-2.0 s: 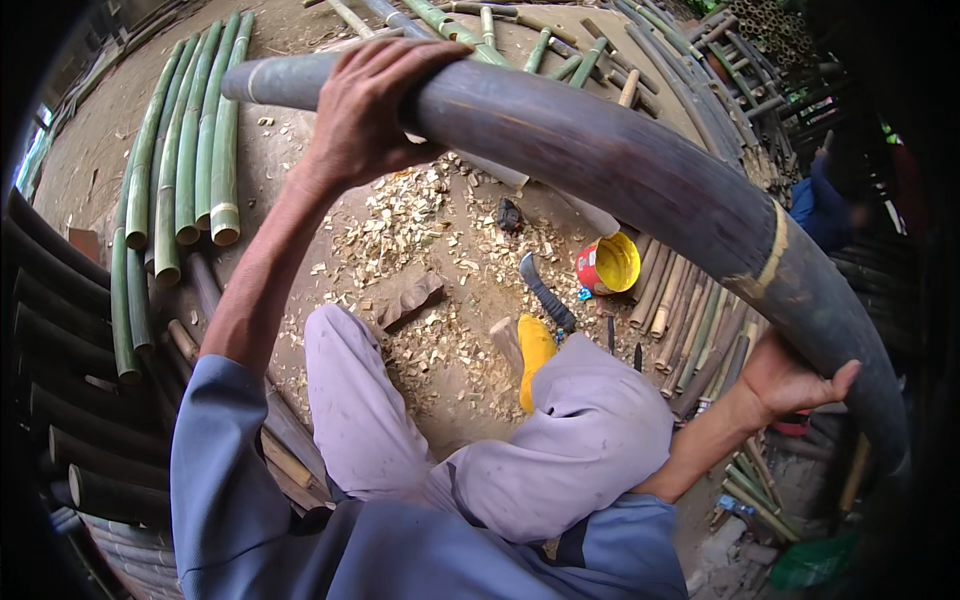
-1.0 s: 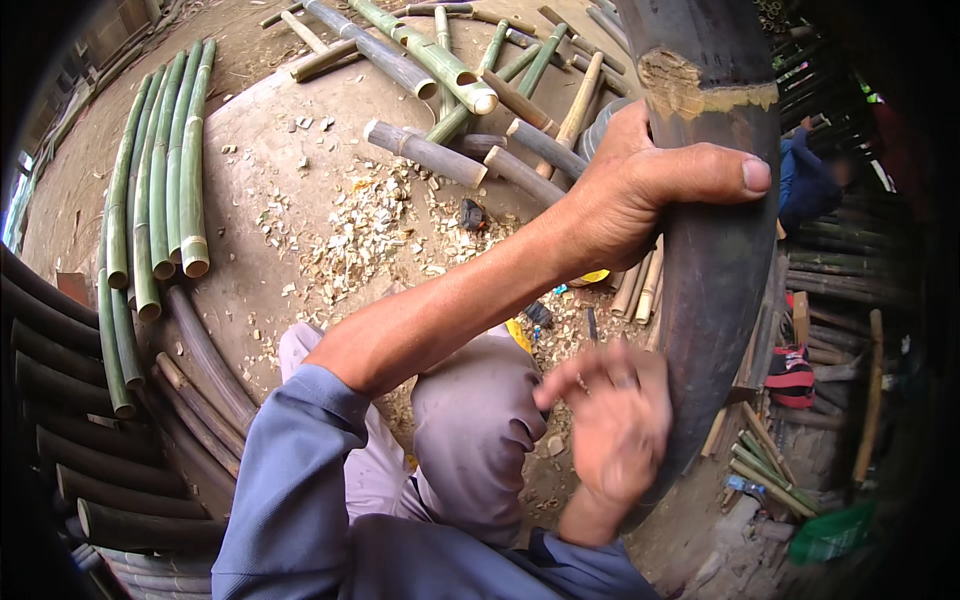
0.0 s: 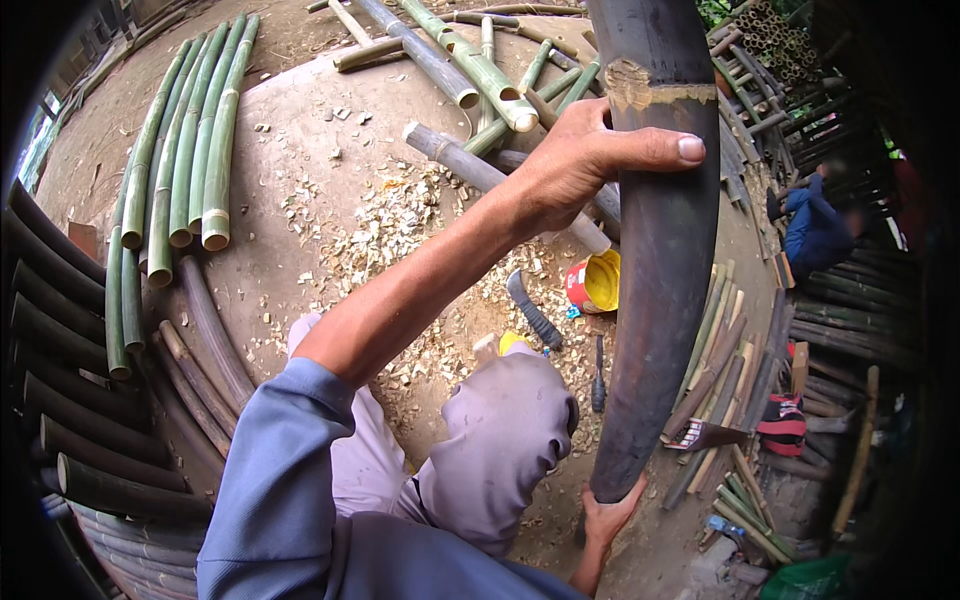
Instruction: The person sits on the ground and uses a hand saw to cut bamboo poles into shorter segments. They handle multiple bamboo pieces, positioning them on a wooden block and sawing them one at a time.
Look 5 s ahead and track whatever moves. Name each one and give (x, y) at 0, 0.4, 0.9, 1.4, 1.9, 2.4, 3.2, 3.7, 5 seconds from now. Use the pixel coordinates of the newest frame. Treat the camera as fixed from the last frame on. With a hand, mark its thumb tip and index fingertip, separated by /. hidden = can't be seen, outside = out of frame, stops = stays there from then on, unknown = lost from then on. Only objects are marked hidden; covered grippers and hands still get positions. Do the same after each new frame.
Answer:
long dark bamboo pole with cut holes: (657, 75) (590, 102) (491, 164) (511, 189) (525, 171) (507, 131) (457, 56) (436, 43) (436, 43)
dark bamboo pole frame with tan rail and two posts: (410, 40) (410, 40) (410, 40) (410, 40) (410, 40) (410, 40) (410, 40) (410, 40) (292, 8)
left hand: (696, 154)/(683, 132) (610, 146)/(599, 128) (517, 193)/(511, 197) (491, 228)/(487, 228) (607, 306)/(597, 298) (545, 174)/(557, 185) (361, 333)/(356, 328) (362, 326)/(357, 325) (346, 308)/(345, 308)
right hand: (587, 491)/(638, 465) (595, 510)/(649, 484) (576, 521)/(620, 479) (584, 383)/(588, 351) (605, 264)/(601, 237) (633, 361)/(642, 321) (516, 137)/(538, 129) (447, 98)/(446, 74) (356, 120)/(361, 120)

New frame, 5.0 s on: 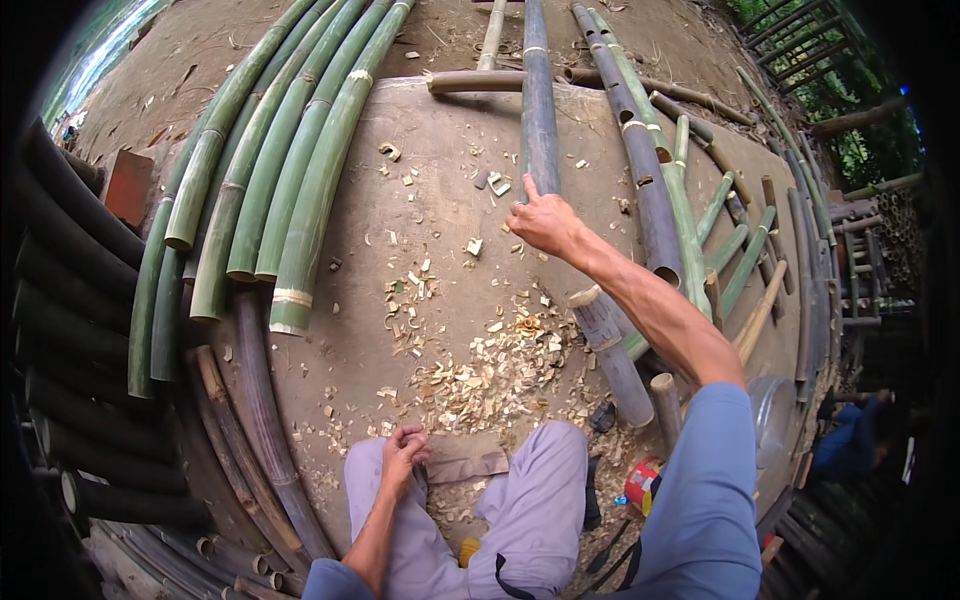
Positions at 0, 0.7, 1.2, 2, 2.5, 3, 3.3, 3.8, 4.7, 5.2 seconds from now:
dark bamboo pole frame with tan rail and two posts: (537, 67) (509, 181) (420, 251) (318, 317) (331, 323) (347, 412) (351, 389) (548, 500) (620, 536) (661, 550)
left hand: (422, 437)/(419, 429) (450, 422)/(482, 419) (345, 556)/(353, 515) (347, 310)/(293, 250) (284, 453)/(260, 420) (280, 565)/(253, 533) (241, 559)/(222, 534) outside outside/(654, 587) outside/(691, 575)
right hand: (520, 224)/(525, 222) (449, 521)/(431, 508) (364, 299)/(407, 223) (234, 466)/(249, 436) (391, 406)/(388, 374) (404, 275)/(465, 215) (488, 252)/(520, 208) (839, 372)/(847, 348) (871, 433)/(875, 421) (866, 501)/(872, 493)

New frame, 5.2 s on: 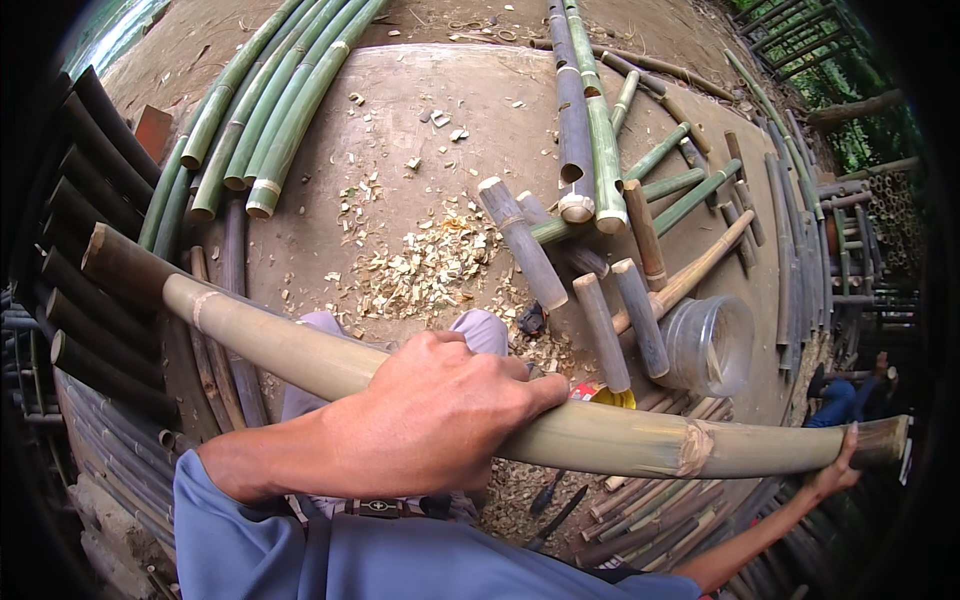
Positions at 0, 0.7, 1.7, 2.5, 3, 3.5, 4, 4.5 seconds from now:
dark bamboo pole frame with tan rail and two posts: (562, 427) (597, 333) (576, 227) (454, 132) (475, 84) (521, 62) (538, 76) (538, 76)
left hand: (464, 442)/(543, 389) (560, 295)/(620, 278) (575, 415)/(573, 367) (469, 318)/(480, 311) (468, 222)/(466, 232) (466, 187)/(468, 187) (428, 268)/(428, 262) (413, 314)/(412, 307)
right hand: (855, 431)/(863, 428) (825, 526)/(830, 532) (703, 353)/(770, 344) (459, 294)/(505, 245) (417, 290)/(475, 260) (520, 166)/(547, 166) (592, 233)/(605, 221) (614, 355)/(628, 341)

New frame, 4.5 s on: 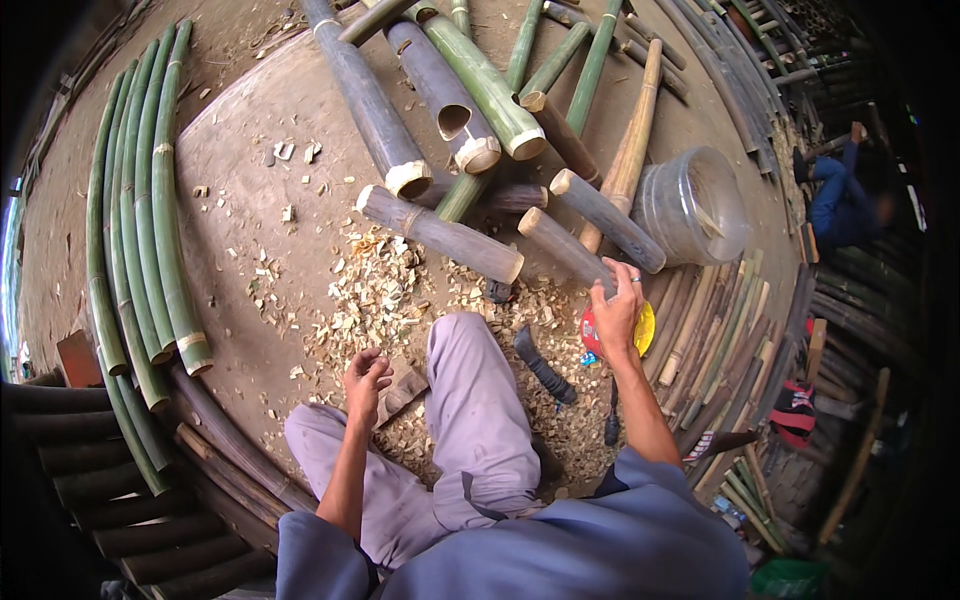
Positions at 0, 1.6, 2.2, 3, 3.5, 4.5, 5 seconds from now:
bamboo H-frame with tan rail and blue-gray end: (638, 132) (735, 155) (708, 303) stops
bamboo H-frame with orange-tan rail and gray-brown end: (626, 150) (626, 150) (626, 150) (641, 151) (763, 191) (715, 312) (715, 312)
bamboo H-frame with green rail and brown ends: (594, 63) (594, 63) (594, 63) (594, 63) (594, 63) (594, 63) (612, 52)
left hand: (383, 360)/(379, 352) (381, 391)/(377, 383) (379, 397)/(375, 389) (386, 381)/(381, 372) (389, 364)/(381, 352) (479, 259)/(466, 258) (483, 262)/(469, 259)
right hand: (601, 283)/(608, 261) (802, 260)/(816, 219) (680, 410)/(706, 377) (591, 220)/(611, 221) (724, 278)/(736, 265) (598, 183)/(609, 165) (608, 100)/(622, 109)

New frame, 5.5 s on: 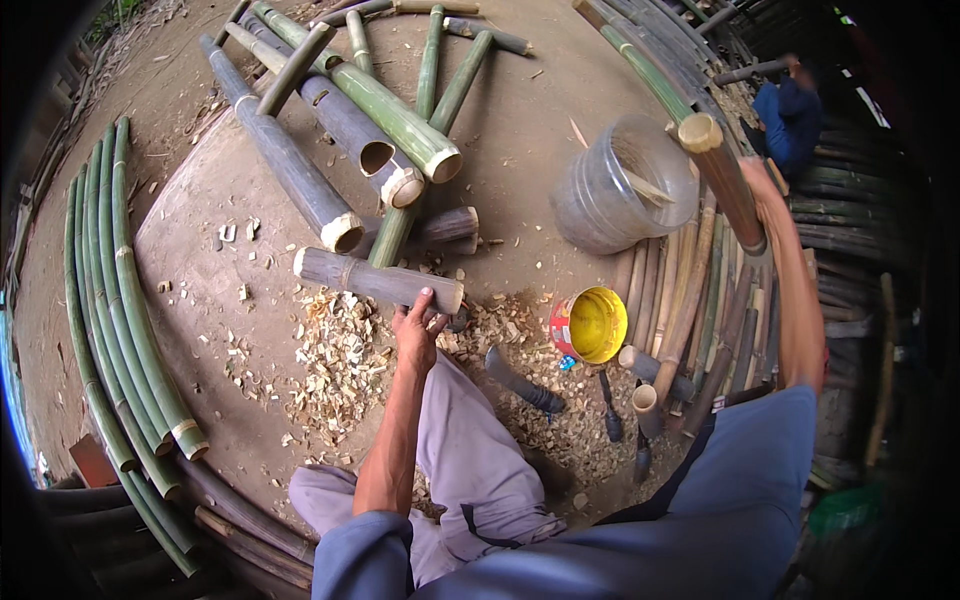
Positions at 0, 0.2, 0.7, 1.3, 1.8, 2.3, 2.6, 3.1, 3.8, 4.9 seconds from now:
bamboo H-frame with green rail and brown ends: (648, 75) (733, 180) (715, 269) (674, 247) stops
bamboo H-frame with green rail and thick gray-purple end: (435, 132) (438, 138) (437, 135) (469, 152) (484, 169) (290, 114) (188, 232) (200, 282) (207, 289) (212, 290)
bamboo H-frame with pale green rail and dark purple end: (362, 48) (362, 48) (362, 48) (362, 48) (362, 48) (362, 48) (362, 48) (355, 53) (494, 144) (545, 127)
left hand: (427, 290)/(421, 290) (428, 290)/(420, 290) (398, 279)/(399, 275) (494, 302)/(492, 301) (510, 357)/(505, 344) (307, 383)/(313, 356) (253, 412)/(262, 394) (260, 421)/(270, 403) (260, 410)/(272, 396) (269, 404)/(282, 395)
right hand: (723, 156)/(719, 169) (753, 281)/(759, 277) (679, 388)/(688, 381) (569, 307)/(569, 281) (473, 219)/(475, 223) (345, 226)/(358, 183) (494, 212)/(495, 195) (475, 251)/(467, 217) (612, 286)/(601, 266) (575, 261)/(584, 234)

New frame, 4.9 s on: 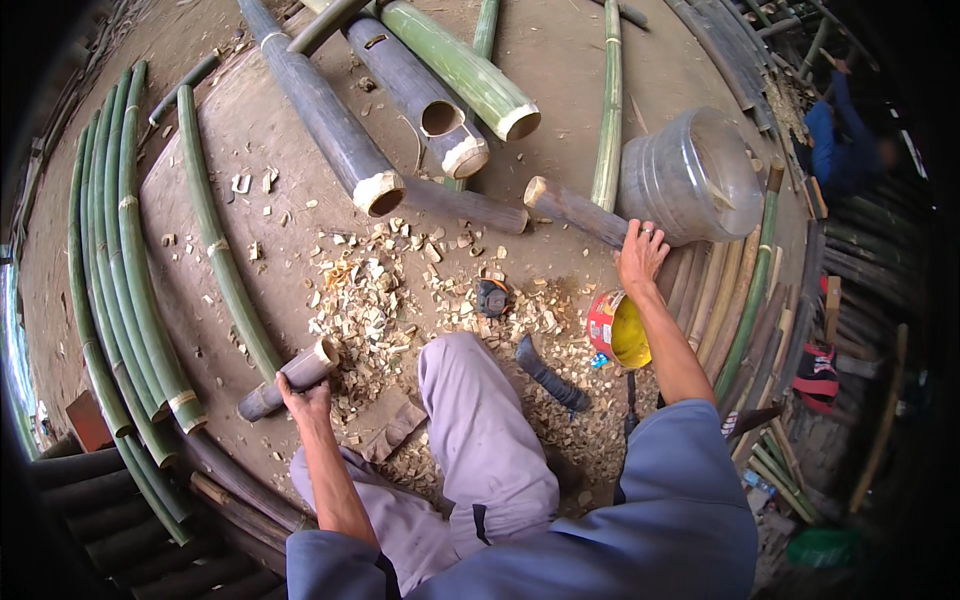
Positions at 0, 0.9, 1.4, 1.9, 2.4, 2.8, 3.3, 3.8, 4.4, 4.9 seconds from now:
long dark bamboo pole with cut holes: (393, 63) (393, 63) (393, 63) (393, 63) (393, 63) (393, 63) (393, 63) (393, 63) (393, 63) (382, 42)
dark bamboo pole frame with tan rail and two posts: (290, 63) (290, 63) (290, 63) (290, 63) (290, 63) (290, 63) (266, 62) (260, 68) stops
thick green bamboo pole with cut holes: (444, 54) (444, 54) (444, 54) (444, 54) (444, 54) (444, 54) (370, 45) outside outside outside
bamboo H-frame with green rail and smooth gray end: (486, 30) (515, 65) (700, 116) (781, 265) (765, 296) (759, 280) stops
left hand: (274, 371)/(288, 361) (279, 371)/(301, 368) (282, 366)/(300, 360) (280, 366)/(301, 364) (300, 372)/(301, 380) (369, 176)/(334, 199) (342, 186)/(350, 192) (331, 194)/(336, 199) stops
right hand: (622, 252)/(636, 225) (576, 209)/(572, 182) (741, 311)/(746, 285) (726, 418)/(744, 400) (720, 399)/(736, 379) (504, 95)/(536, 64) (415, 140)/(446, 126) (501, 52)/(528, 30) (493, 66)/(507, 21) (458, 156)/(484, 106)

